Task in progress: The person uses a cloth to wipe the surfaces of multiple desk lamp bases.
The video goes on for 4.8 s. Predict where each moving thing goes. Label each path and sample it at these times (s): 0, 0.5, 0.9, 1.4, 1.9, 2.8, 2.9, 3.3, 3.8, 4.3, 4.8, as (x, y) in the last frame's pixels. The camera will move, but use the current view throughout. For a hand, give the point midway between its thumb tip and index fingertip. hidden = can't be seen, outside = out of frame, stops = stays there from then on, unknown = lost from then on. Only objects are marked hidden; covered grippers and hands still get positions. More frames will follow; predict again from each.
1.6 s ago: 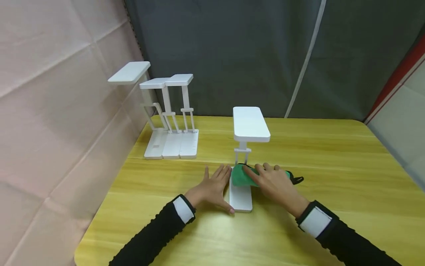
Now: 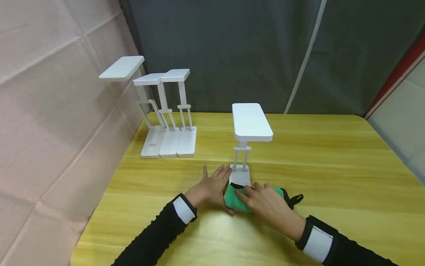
green cleaning cloth: (239, 199) (251, 220) (251, 179) (260, 211) (260, 164) (260, 203) (260, 211) (237, 228) (260, 223) (234, 224) (258, 223)
right hand: (245, 198) (258, 212) (259, 176) (267, 206) (269, 165) (267, 201) (267, 208) (243, 227) (265, 221) (240, 222) (268, 220)

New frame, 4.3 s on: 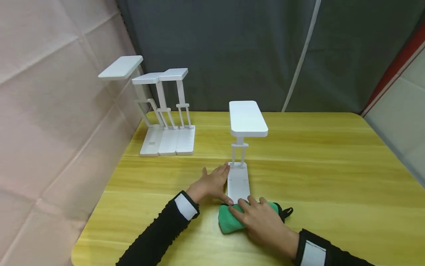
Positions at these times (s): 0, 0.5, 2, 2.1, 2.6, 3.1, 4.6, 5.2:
green cleaning cloth: (232, 220) (256, 219) (235, 172) (233, 173) (237, 196) (261, 169) (236, 223) (261, 221)
right hand: (239, 218) (266, 215) (246, 173) (243, 172) (245, 195) (268, 174) (242, 221) (267, 217)

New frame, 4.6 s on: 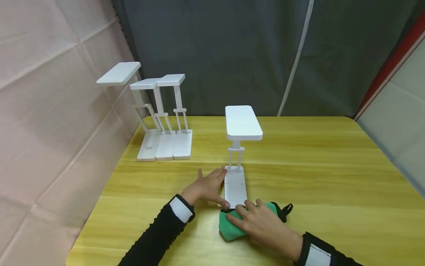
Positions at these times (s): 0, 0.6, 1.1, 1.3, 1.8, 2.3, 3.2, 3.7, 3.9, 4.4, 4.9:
green cleaning cloth: (233, 226) (257, 223) (240, 179) (236, 182) (243, 210) (235, 178) (243, 211) (247, 185) (250, 196) (258, 218) (280, 225)
white folding desk lamp: (236, 149) (237, 149) (236, 150) (237, 150) (238, 150) (236, 150) (237, 149) (237, 150) (237, 151) (259, 142) (279, 134)
right hand: (239, 224) (264, 219) (247, 177) (242, 180) (251, 207) (242, 180) (251, 204) (254, 183) (258, 194) (266, 216) (288, 224)

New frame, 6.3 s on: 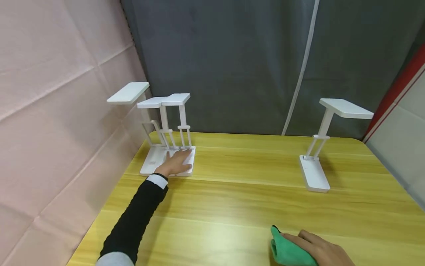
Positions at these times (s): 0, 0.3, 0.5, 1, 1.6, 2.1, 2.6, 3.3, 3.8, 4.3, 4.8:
green cleaning cloth: (292, 252) (288, 255) (288, 256) (283, 244) (249, 205) (246, 210) (250, 225) (235, 217) (246, 218) (244, 206) (254, 242)
white folding desk lamp: (184, 127) (184, 127) (189, 131) (221, 153) (239, 165) stops
left hand: (195, 158) (184, 163) (190, 168) (219, 196) (233, 214) (231, 215) stops
right hand: (287, 257) (284, 261) (288, 255) (296, 246) (256, 203) (253, 210) (257, 222) (240, 217) (253, 217) (252, 205) (262, 233)

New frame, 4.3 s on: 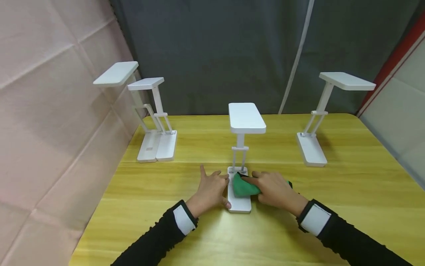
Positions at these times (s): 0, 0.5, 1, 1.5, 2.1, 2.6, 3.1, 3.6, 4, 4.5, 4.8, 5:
green cleaning cloth: (246, 187) (258, 220) (255, 170) (258, 191) (244, 236) (245, 225) (255, 184) (246, 195) (250, 207) (236, 184) (241, 209) (245, 225)
right hand: (253, 186) (265, 211) (262, 172) (263, 189) (249, 231) (249, 222) (262, 185) (254, 194) (258, 202) (242, 184) (248, 206) (252, 214)

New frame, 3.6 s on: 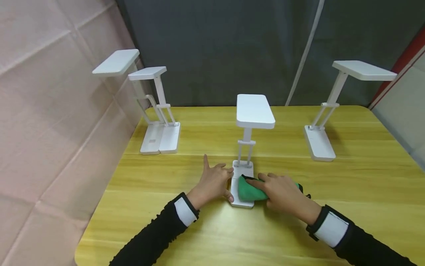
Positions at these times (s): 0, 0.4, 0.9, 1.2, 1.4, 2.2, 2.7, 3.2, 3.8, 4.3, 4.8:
green cleaning cloth: (251, 191) (255, 203) (241, 179) (245, 205) (250, 221) (251, 194) (267, 184) (262, 169) (267, 200) (271, 172) (263, 175)
right hand: (259, 189) (263, 199) (247, 179) (253, 202) (257, 210) (258, 193) (275, 185) (270, 170) (274, 197) (281, 172) (269, 175)

